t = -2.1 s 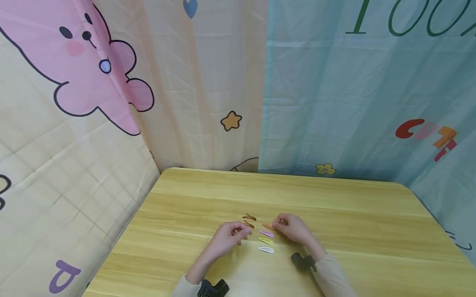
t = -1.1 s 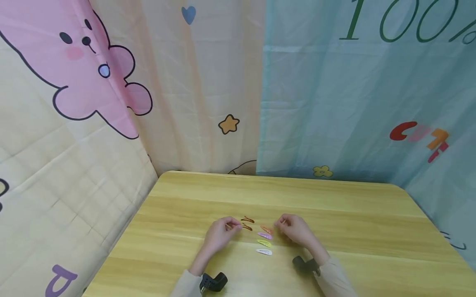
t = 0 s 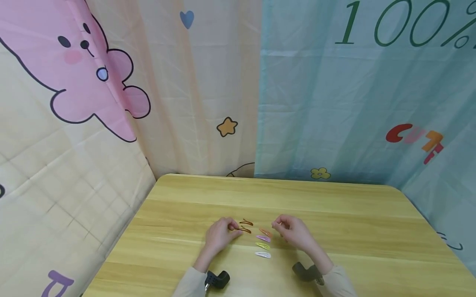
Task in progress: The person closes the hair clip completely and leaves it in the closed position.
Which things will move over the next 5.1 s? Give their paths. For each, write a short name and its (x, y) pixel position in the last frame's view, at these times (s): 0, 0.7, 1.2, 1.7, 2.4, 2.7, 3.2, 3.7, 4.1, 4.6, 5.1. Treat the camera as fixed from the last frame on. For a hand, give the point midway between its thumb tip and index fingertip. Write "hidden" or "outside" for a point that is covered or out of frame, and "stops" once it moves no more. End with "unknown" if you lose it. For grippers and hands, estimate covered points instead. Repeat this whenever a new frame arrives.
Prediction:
red snap hair clip: (245, 230) (245, 230) (246, 233) (251, 229) (256, 229) stops
left hand: (238, 233) (238, 234) (238, 234) (242, 231) (248, 231) (249, 231) (250, 227) (254, 226) (253, 229) stops
right hand: (271, 228) (270, 229) (269, 230) (266, 232) (258, 235) stops

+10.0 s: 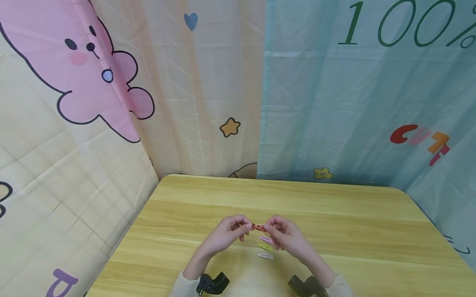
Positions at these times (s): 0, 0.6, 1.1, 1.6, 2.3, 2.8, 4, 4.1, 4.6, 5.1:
red snap hair clip: (259, 229) (260, 229) (260, 229) (260, 229) (261, 228) (268, 221) (270, 227) stops
right hand: (263, 230) (264, 231) (264, 230) (263, 231) (265, 229) (272, 224) (275, 230) (275, 230) stops

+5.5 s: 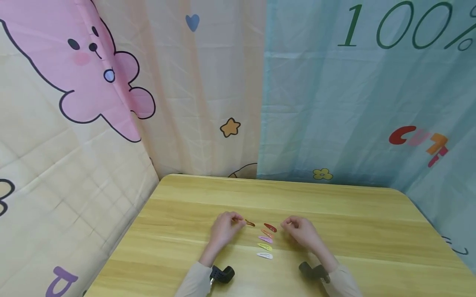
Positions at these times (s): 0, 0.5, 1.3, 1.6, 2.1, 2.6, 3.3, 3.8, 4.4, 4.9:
red snap hair clip: (250, 223) (250, 223) (250, 220) (254, 216) (261, 219) (262, 224) stops
left hand: (243, 223) (244, 225) (244, 224) (246, 220) (251, 223) (256, 228) (259, 224) (258, 229) stops
right hand: (281, 227) (279, 225) (277, 226) (275, 227) (269, 226) (267, 228) (269, 228) stops

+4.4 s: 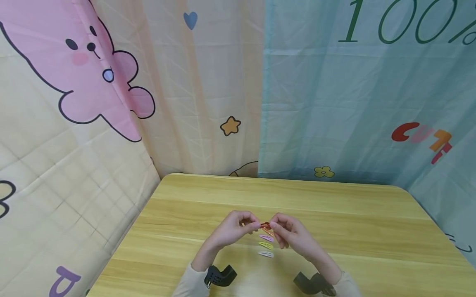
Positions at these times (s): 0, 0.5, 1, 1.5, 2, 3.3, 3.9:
red snap hair clip: (265, 224) (265, 225) (265, 225) (263, 225) (262, 226) (265, 224) (275, 216)
left hand: (258, 228) (258, 230) (257, 228) (257, 228) (256, 228) (251, 228) (247, 225)
right hand: (269, 230) (270, 231) (269, 230) (267, 229) (266, 228) (271, 227) (280, 219)

